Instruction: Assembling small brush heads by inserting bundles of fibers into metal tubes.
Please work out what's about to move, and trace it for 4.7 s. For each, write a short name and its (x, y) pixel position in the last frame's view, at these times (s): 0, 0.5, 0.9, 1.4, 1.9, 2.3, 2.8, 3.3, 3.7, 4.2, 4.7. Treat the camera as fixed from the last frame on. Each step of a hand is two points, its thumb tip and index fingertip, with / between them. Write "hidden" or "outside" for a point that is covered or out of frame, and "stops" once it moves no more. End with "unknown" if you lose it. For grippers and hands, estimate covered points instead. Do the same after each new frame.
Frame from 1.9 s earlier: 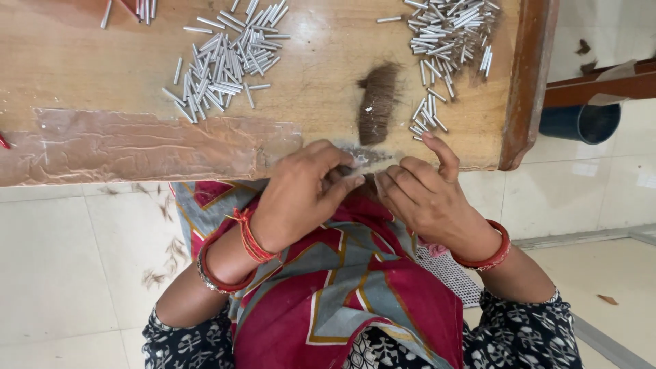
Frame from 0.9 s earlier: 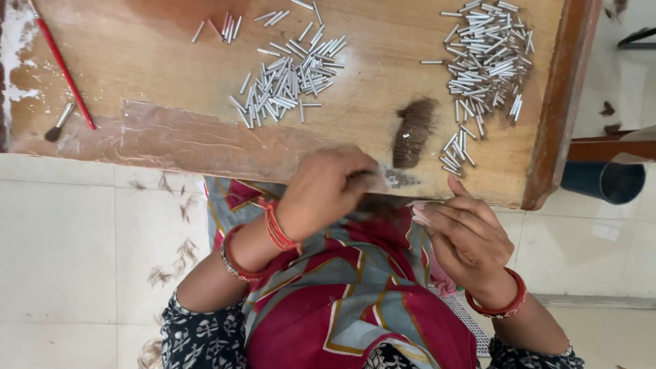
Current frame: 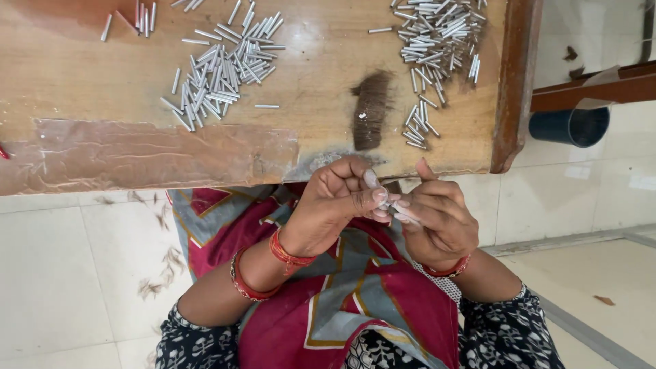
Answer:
small silver metal tube: (383, 204) (381, 206) (378, 187) (380, 189) (387, 190) hidden hidden hidden hidden hidden hidden
small tuft of brown fibers: (392, 206) (389, 208) (386, 190) (388, 193) (395, 194) hidden hidden hidden hidden hidden hidden
left hand: (374, 194)/(372, 184) (369, 194)/(368, 186) (367, 183)/(362, 174) (368, 189)/(361, 177) (374, 188)/(364, 181) (359, 139)/(375, 112) (367, 147)/(381, 101) (370, 154)/(382, 96) (369, 146)/(387, 90) (343, 168)/(335, 151) (366, 198)/(361, 193)
right hand: (399, 209)/(400, 200) (389, 206)/(390, 195) (393, 195)/(389, 184) (390, 205)/(392, 180) (399, 193)/(394, 182) (403, 179)/(378, 167) (392, 182)/(379, 168) (381, 173)/(379, 167) (383, 184)/(379, 172) (379, 190)/(375, 178) (382, 207)/(383, 188)

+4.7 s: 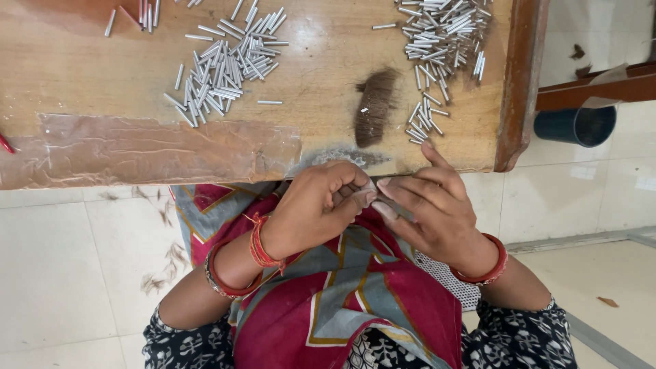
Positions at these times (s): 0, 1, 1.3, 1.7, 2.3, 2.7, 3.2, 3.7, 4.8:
small silver metal tube: (270, 101) (356, 179) (383, 203) (387, 206) (379, 189) (383, 196) (382, 199) (379, 206) hidden
small tuft of brown fibers: (376, 183) (379, 192) (392, 205) (393, 209) (387, 194) (394, 201) (391, 203) (383, 210) hidden
left hand: (367, 197)/(363, 192) (321, 154)/(327, 130) (371, 192)/(372, 176) (372, 197)/(372, 186) (367, 189)/(363, 176) (369, 195)/(364, 184) (369, 198)/(364, 190) (365, 203)/(361, 196) (362, 132)/(352, 75)
right hand: (384, 206)/(385, 186) (400, 201)/(388, 191) (405, 207)/(399, 200) (392, 208)/(393, 200) (394, 199)/(391, 186) (388, 211)/(395, 176) (395, 209)/(393, 191) (393, 213)/(383, 198) (375, 147)/(390, 53)

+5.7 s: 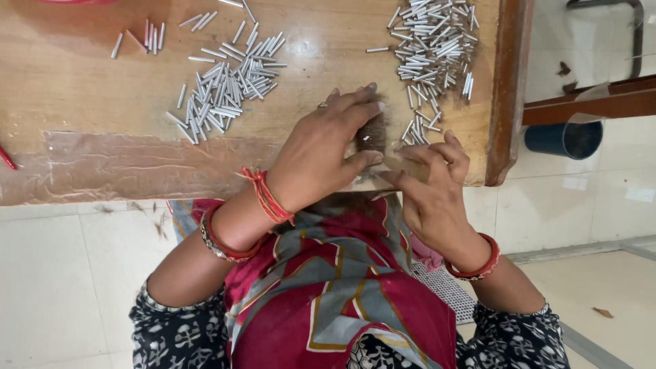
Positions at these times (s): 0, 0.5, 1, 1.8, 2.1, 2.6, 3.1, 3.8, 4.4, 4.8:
small tuft of brown fibers: hidden hidden hidden hidden (368, 190) (372, 191) (375, 195) (377, 194) (388, 210) (383, 202)
left hand: (375, 148)/(374, 97) (359, 145)/(375, 123) (366, 160)/(384, 95) (368, 158)/(366, 109) (343, 180)/(337, 164) (365, 203)/(360, 195) (363, 203)/(365, 198) (320, 143)/(327, 122) (369, 199)/(366, 191) (363, 192)/(360, 183)
right hand: (404, 186)/(383, 171) (404, 182)/(380, 167) (385, 180)/(379, 172) (386, 190)/(376, 177) (379, 198)/(376, 185) (381, 211)/(383, 192) (394, 206)/(384, 194) (396, 200)/(388, 190) (390, 210)/(392, 202) (389, 203)/(384, 192)

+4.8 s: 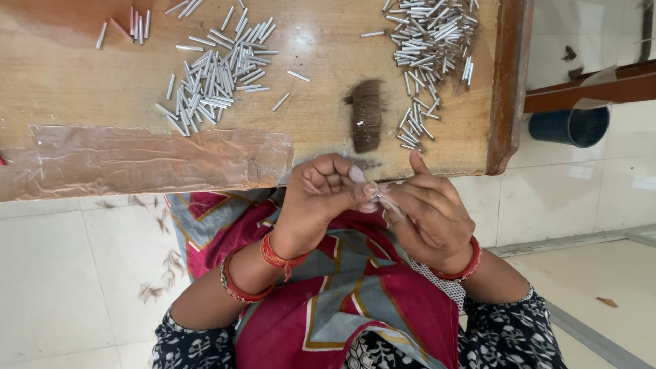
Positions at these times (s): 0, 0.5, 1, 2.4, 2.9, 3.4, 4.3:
left hand: (363, 188)/(360, 179) (366, 192)/(359, 184) (368, 195)/(362, 188) (364, 149)/(375, 103) (367, 153)/(379, 99) (373, 147)/(378, 96) (367, 197)/(364, 193)
right hand: (389, 199)/(384, 188) (384, 204)/(384, 176) (392, 206)/(389, 186) (395, 181)/(382, 168) (381, 174)/(379, 167) (379, 184)/(380, 174) (382, 205)/(382, 187)

